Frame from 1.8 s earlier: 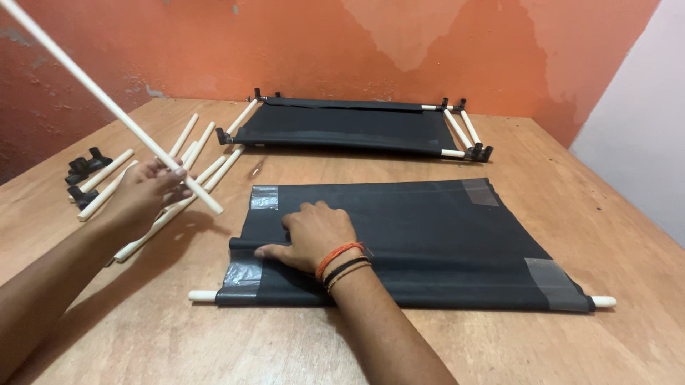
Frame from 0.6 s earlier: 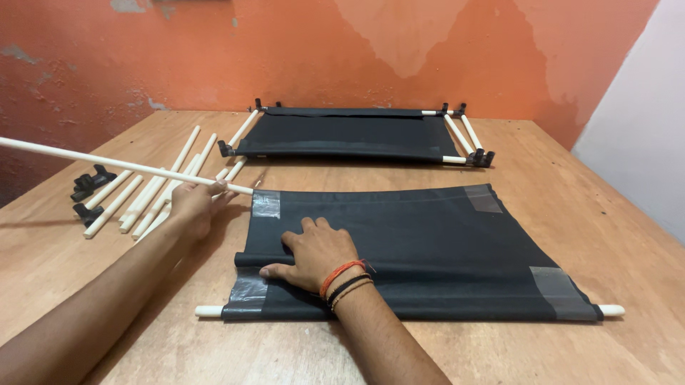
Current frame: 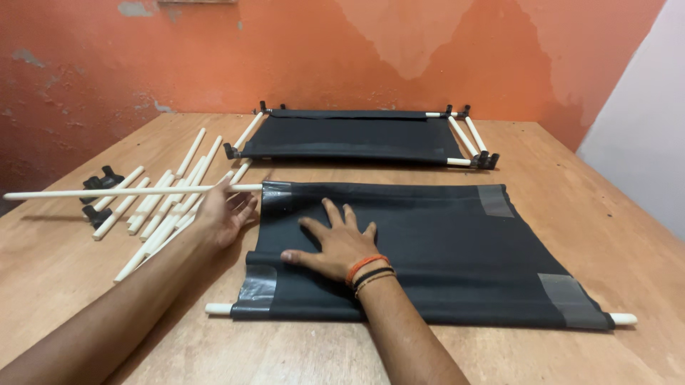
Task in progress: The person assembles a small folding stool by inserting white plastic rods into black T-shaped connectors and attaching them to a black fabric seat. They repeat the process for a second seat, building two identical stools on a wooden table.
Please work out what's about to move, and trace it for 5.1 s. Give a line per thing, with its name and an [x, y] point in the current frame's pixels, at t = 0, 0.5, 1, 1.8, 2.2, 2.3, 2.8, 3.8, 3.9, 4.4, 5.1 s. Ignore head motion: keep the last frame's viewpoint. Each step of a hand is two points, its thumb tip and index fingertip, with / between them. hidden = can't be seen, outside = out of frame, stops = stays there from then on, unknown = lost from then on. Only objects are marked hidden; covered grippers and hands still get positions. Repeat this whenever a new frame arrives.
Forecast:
long white plastic rod: [139, 191] [144, 186] [160, 197] [206, 195] [260, 194] [277, 195] [311, 194] [419, 205] [423, 206] [411, 204] [419, 204]
black fabric seat with taped corners: [405, 251] [416, 251] [420, 258] [444, 270] [445, 269] [444, 269] [441, 269] [436, 269] [436, 269] [424, 262] [434, 260]
long white plastic rod: [420, 315] [426, 315] [430, 319] [439, 323] [437, 318] stops
left hand: [232, 182]/[242, 189] [251, 192]/[253, 196] [247, 196]/[246, 194] [108, 190]/[125, 187] [156, 193]/[171, 188] [177, 195]/[194, 192] [200, 183]/[157, 174] [273, 205]/[271, 192] [277, 206]/[275, 195] [267, 212]/[269, 213] [285, 196]/[287, 196]
right hand: [281, 261]/[304, 222] [293, 252]/[310, 215] [310, 229]/[319, 204] [324, 234]/[341, 205] [319, 233]/[340, 205] [318, 233]/[339, 206] [313, 234]/[333, 205] [304, 244]/[334, 212] [303, 243]/[334, 212] [302, 253]/[320, 227] [285, 309]/[284, 295]

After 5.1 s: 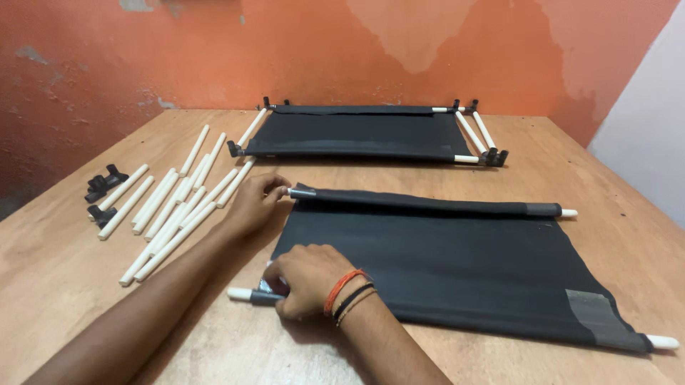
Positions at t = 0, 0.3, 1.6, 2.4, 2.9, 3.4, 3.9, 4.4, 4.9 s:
long white plastic rod: [424, 203] [408, 192] stops
black fabric seat with taped corners: [439, 261] [427, 258] [428, 249] stops
long white plastic rod: [447, 319] [442, 325] [449, 310] [450, 308] [452, 309] [451, 309] [444, 302] [447, 296] [450, 295]
black three-way plastic connector: [98, 184] [98, 184] [98, 184] [98, 184] [102, 180] [91, 196] [174, 206] [232, 262] [230, 276]
left hand: [286, 195]/[288, 194] [284, 184]/[282, 185] [88, 231]/[108, 203] [92, 217]/[106, 195] [116, 187]/[128, 171] [103, 194]/[114, 176] [182, 182]/[198, 200] [231, 253]/[245, 257] [237, 262]/[237, 260]
right hand: [286, 312]/[286, 298] [286, 344]/[291, 318] [266, 307]/[271, 299] [265, 304]/[271, 295] [265, 305]/[272, 297] [265, 306]/[271, 296] [259, 293]/[273, 285] [262, 285]/[277, 275] [268, 283]/[282, 277]

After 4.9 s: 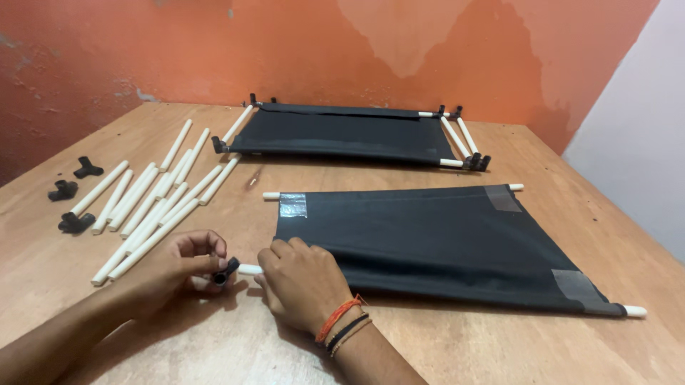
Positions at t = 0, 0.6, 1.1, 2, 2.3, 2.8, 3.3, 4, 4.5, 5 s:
long white plastic rod: [439, 292] [436, 293] [436, 291] [433, 277] [436, 281] [434, 277] [441, 290] [451, 310] [451, 309] [462, 307]
black three-way plastic connector: [225, 272] [225, 264] [224, 265] [235, 274] [235, 274] [237, 275] [238, 293] [247, 335] [248, 339] [256, 315]
left hand: [226, 259]/[226, 257] [228, 265]/[237, 262] [230, 276]/[240, 263] [231, 285]/[242, 266] [235, 288]/[245, 260] [235, 281]/[247, 276] [243, 307]/[253, 298] [230, 346]/[249, 318] [244, 337]/[256, 329] [242, 316]/[254, 307]
right hand: [260, 280]/[273, 274] [259, 281]/[275, 276] [260, 280]/[277, 277] [266, 283]/[280, 280] [268, 290]/[288, 282] [267, 304]/[290, 288] [254, 304]/[282, 302] [277, 292]/[290, 287] [274, 275]/[286, 266] [284, 254]/[294, 244]

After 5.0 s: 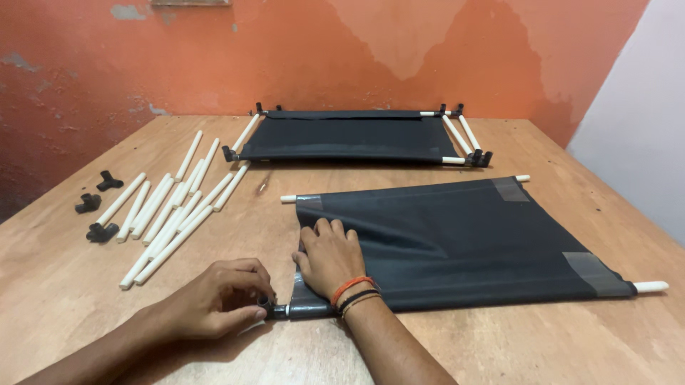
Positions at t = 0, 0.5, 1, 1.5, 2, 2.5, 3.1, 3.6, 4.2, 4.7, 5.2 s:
black three-way plastic connector: [88, 203] [88, 203] [88, 203] [85, 207] [91, 179] [221, 221] [249, 232] [262, 224] [268, 227] [266, 236] [258, 235]
left hand: [257, 316]/[268, 307] [103, 190]/[98, 173] [81, 211]/[72, 195] [91, 205]/[81, 204] [83, 170]/[92, 162] [208, 211]/[218, 211] [238, 232]/[245, 228] [246, 213]/[257, 222] [252, 235]/[250, 227] [246, 235]/[263, 223] [244, 241]/[245, 230]
right hand: [296, 255]/[305, 246] [294, 254]/[305, 246] [293, 256]/[304, 246] [292, 257]/[304, 246] [292, 257]/[304, 242] [301, 223]/[309, 201] [310, 213]/[309, 207] [305, 218]/[307, 215] stops

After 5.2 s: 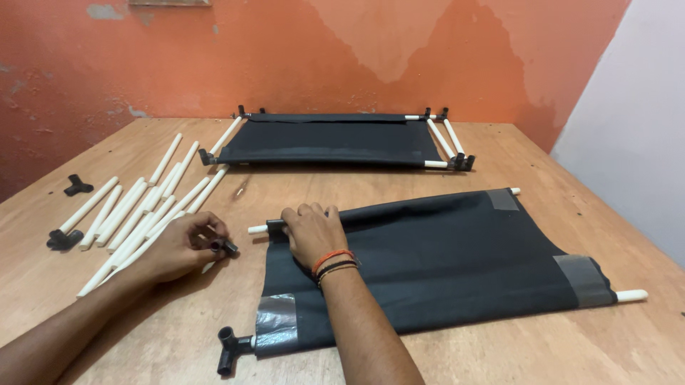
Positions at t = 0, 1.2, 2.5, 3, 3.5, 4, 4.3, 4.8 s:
long white plastic rod: [384, 210] [385, 213] [386, 213] [393, 213] [386, 212] [386, 217] [391, 217] [396, 221]
black three-way plastic connector: [224, 248] [233, 235] [232, 235] [248, 241] [243, 236] [240, 238] [234, 236] [239, 230]
left hand: [222, 252]/[224, 240] [235, 237]/[243, 234] [236, 240]/[242, 233] [249, 244]/[254, 234] [248, 239]/[251, 236] [239, 240]/[249, 240] [236, 239]/[247, 235] [242, 231]/[250, 226]
right hand: [286, 227]/[289, 223] [281, 227]/[282, 223] [279, 227]/[281, 224] [269, 237]/[271, 231] [273, 241]/[261, 227] [272, 233]/[278, 229] [275, 232]/[280, 229] [279, 231]/[279, 232]

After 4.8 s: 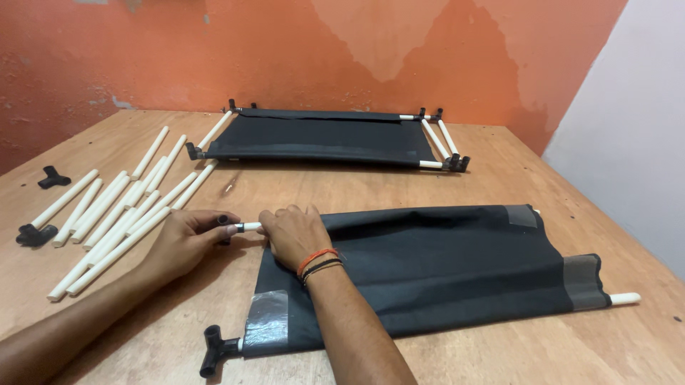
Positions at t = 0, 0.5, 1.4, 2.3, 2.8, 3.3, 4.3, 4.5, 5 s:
long white plastic rod: [389, 219] [390, 218] [396, 221] [404, 218] [393, 203] stops
black three-way plastic connector: [227, 228] [236, 230] [237, 224] [241, 215] [242, 202] stops
left hand: [229, 229]/[238, 224] [239, 235]/[242, 221] [237, 216]/[247, 229] [240, 212]/[244, 213] [243, 197]/[239, 199] [241, 191]/[238, 197] [111, 226]/[94, 226] [113, 217]/[97, 214] [116, 234]/[108, 234]
right hand: [268, 229]/[268, 230] [262, 231]/[267, 229] [278, 230]/[276, 227] [265, 224]/[266, 210] [263, 253]/[273, 218] [258, 259]/[272, 221] [255, 255]/[274, 244] stops

